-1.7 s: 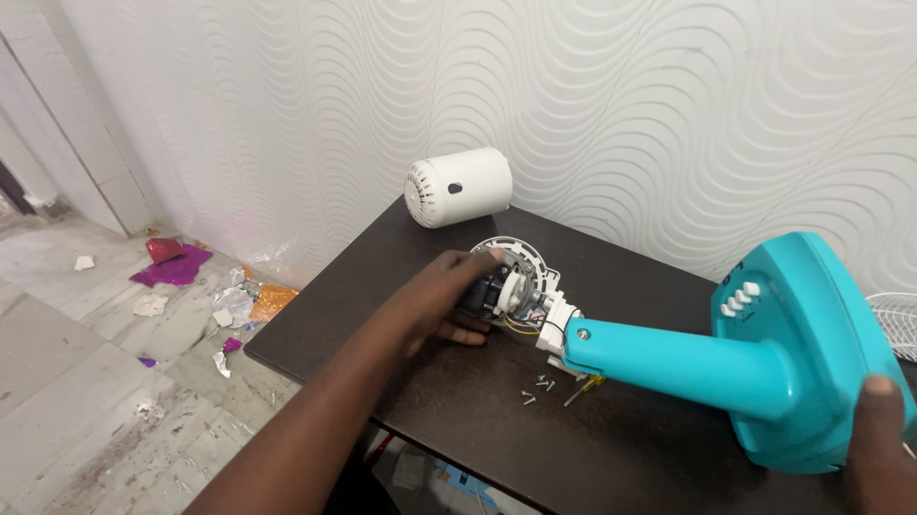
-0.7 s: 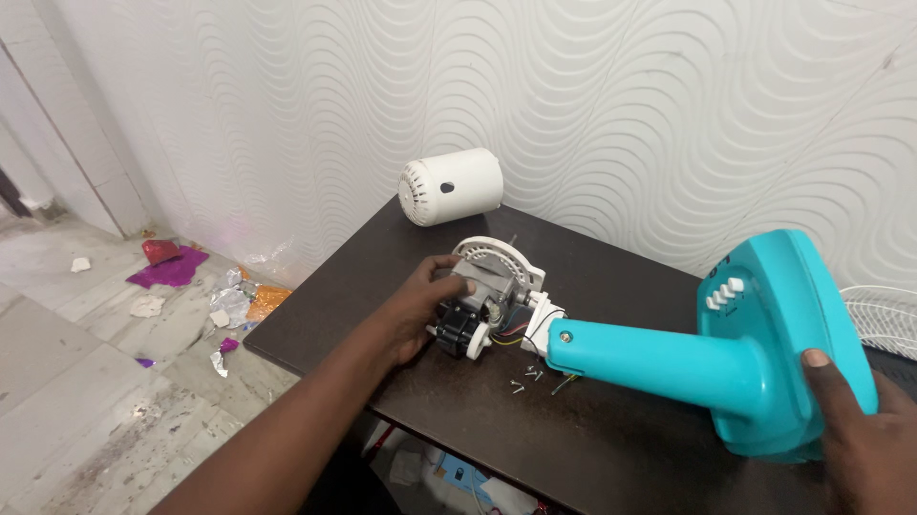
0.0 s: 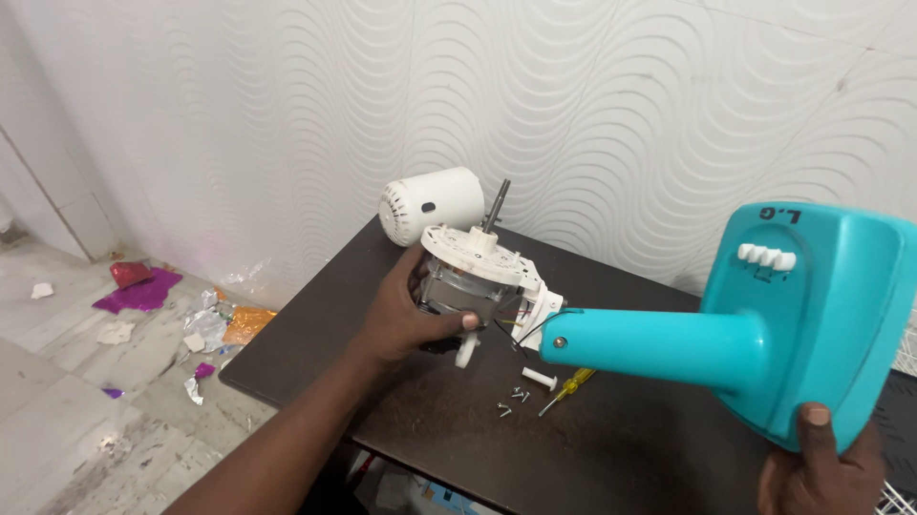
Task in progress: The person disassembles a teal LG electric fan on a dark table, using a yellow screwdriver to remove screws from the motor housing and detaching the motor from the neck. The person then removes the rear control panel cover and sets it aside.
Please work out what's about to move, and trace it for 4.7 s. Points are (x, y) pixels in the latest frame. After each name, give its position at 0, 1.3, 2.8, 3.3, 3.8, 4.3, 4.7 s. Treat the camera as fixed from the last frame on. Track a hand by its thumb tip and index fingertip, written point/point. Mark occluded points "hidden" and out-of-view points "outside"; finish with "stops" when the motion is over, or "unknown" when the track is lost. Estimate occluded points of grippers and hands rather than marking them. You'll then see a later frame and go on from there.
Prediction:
teal fan body with motor: (659, 345) (618, 308) (617, 300) (614, 293) (620, 296) (621, 299) (630, 297)
left hand: (477, 321)/(454, 234) (465, 314)/(439, 218) (469, 311)/(437, 215) (471, 310)/(437, 216) (471, 310)/(439, 215) (469, 309)/(440, 215) (480, 300)/(457, 209)
right hand: (815, 402)/(837, 372) (682, 384)/(700, 358) (711, 371)/(744, 352) (586, 331)/(581, 312) (610, 336)/(605, 330) (759, 332)/(824, 329) (738, 327)/(789, 325)

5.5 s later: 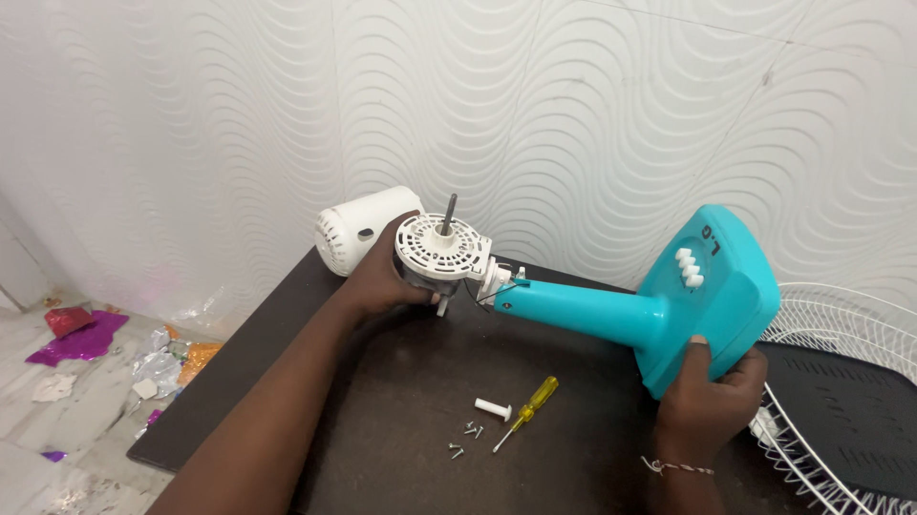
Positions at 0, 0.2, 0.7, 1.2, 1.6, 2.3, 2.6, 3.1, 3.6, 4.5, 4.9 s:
teal fan body with motor: (585, 310) (589, 311) (590, 334) (591, 351) (585, 352) (582, 362) (583, 362) (581, 361) (580, 359) (630, 406) (627, 403)
left hand: (436, 300)/(422, 217) (450, 291)/(427, 210) (447, 293)/(443, 222) (458, 287)/(471, 240) (461, 292)/(479, 251) (444, 273)/(454, 248) (452, 279)/(458, 247) (452, 287)/(453, 253) (446, 294)/(440, 251) (433, 350)/(419, 326) (749, 307)/(699, 265)
right hand: (699, 339)/(715, 342) (704, 347)/(717, 351) (695, 377)/(719, 374) (649, 426)/(670, 434) (642, 434)/(665, 443) (652, 431)/(672, 436) (650, 432)/(667, 435) (648, 435)/(665, 438) (644, 439)/(667, 434) (684, 496)/(705, 475) (870, 432)/(869, 412)

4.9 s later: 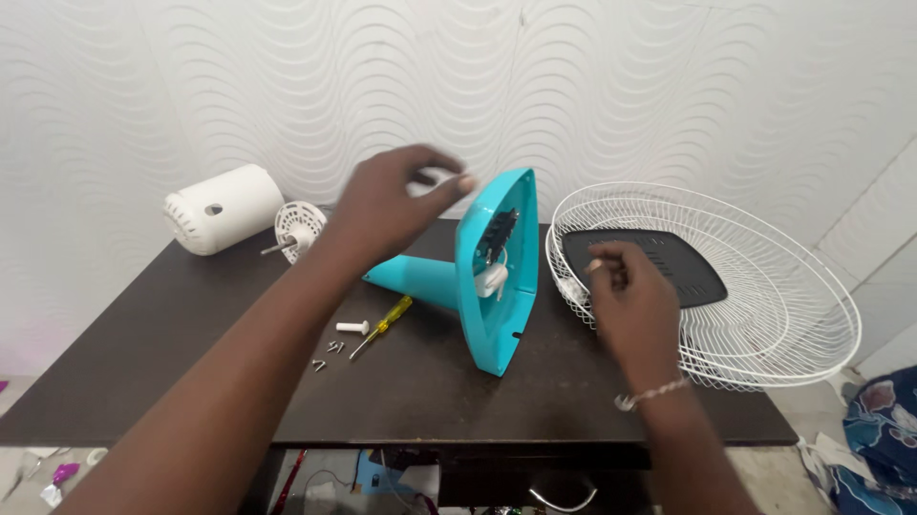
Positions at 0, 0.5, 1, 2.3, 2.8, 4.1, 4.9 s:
teal fan body with motor: (423, 280) (442, 286) (442, 285) (406, 296) (410, 305) (420, 311) (400, 292)
black base cover plate: (659, 266) (640, 270) (645, 263) (554, 311) (506, 305) (497, 287) (505, 279)
left hand: (472, 186)/(455, 172) (533, 218)/(523, 170) (529, 206)/(526, 172) (497, 227)/(512, 194) (519, 222)/(510, 193) (484, 212)/(500, 190) (475, 305)/(432, 250)
right hand: (597, 267)/(597, 256) (621, 326)/(597, 289) (625, 302)/(605, 279) (620, 209)/(600, 184) (566, 207)/(549, 194) (533, 275)/(537, 262) (537, 273)/(524, 279)

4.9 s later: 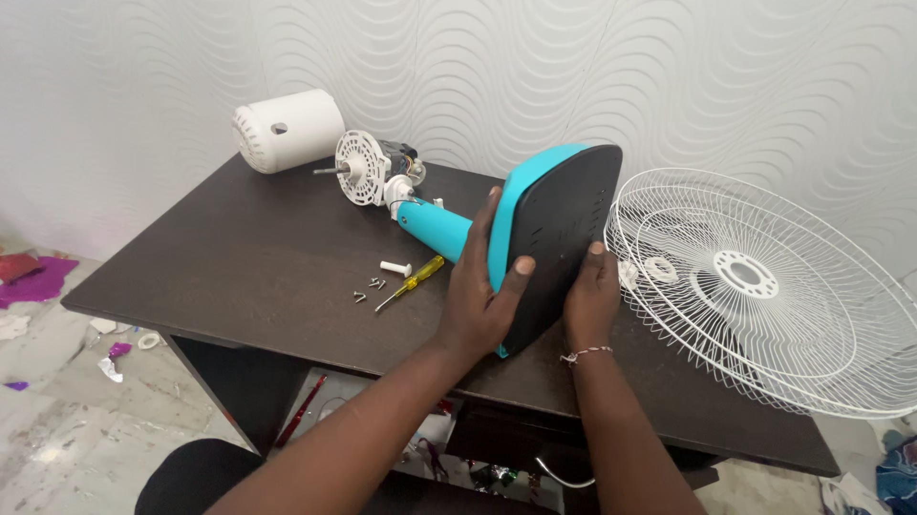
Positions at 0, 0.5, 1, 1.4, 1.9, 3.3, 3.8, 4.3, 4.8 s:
black base cover plate: (559, 246) (569, 242) (567, 241) (569, 225) (570, 233) (559, 250) stops
left hand: (529, 262)/(492, 196) (545, 269)/(513, 190) (545, 271)/(510, 188) (550, 275)/(512, 178) (555, 227)/(549, 160) (538, 218)/(525, 148) (534, 214)/(524, 153) (543, 223)/(526, 148) (538, 227)/(524, 149)
right hand: (596, 245)/(579, 249) (589, 242)/(602, 223) (583, 244)/(603, 225) (584, 245)/(597, 225) (590, 252)/(597, 227) (587, 247)/(587, 248) (579, 247)/(580, 225) (571, 245)/(579, 217) (581, 241)/(575, 218)

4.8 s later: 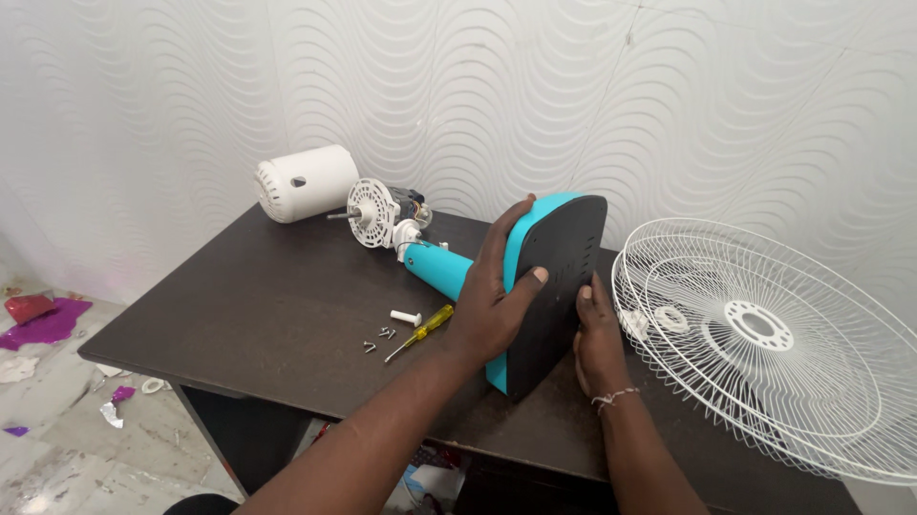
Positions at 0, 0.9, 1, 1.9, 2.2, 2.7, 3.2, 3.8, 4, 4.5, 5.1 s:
black base cover plate: (556, 293) (559, 281) (559, 280) (567, 283) (560, 284) (558, 283) (558, 284) (558, 284) (555, 289) (529, 311) (534, 294)
left hand: (541, 273)/(527, 201) (537, 331)/(500, 258) (537, 343)/(507, 282) (535, 349)/(502, 324) (536, 348)/(501, 320) (534, 346)/(499, 319) (533, 348)/(499, 317) (535, 347)/(499, 323) (534, 351)/(496, 324) (526, 350)/(491, 307) (529, 348)/(491, 313)
right hand: (585, 285)/(578, 261) (585, 282)/(567, 270) (586, 281)/(566, 270) (450, 385)/(431, 364) (378, 342)/(371, 335) (369, 343)/(378, 341) (375, 344)/(387, 336) (370, 335)/(379, 332) (354, 342)/(356, 327) (510, 228)/(501, 219) (544, 181)/(526, 182)

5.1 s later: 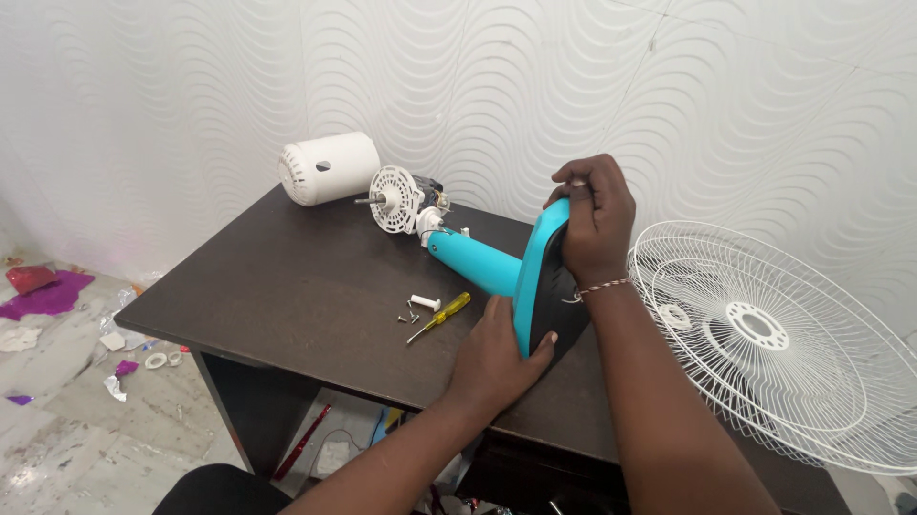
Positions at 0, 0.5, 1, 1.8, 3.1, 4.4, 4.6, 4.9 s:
black base cover plate: (562, 286) (566, 298) (578, 288) stops
left hand: (553, 337)/(516, 303) (563, 269)/(537, 207) (565, 270)/(540, 209) (566, 267)/(539, 207) (565, 277)/(541, 199) (585, 308)/(542, 204) (579, 305)/(553, 219) (571, 294)/(551, 220)
right hand: (579, 179)/(562, 179) (583, 177)/(585, 170) (615, 245)/(615, 231) (577, 246)/(569, 240) (561, 262)/(579, 212) (571, 259)/(581, 246) stops

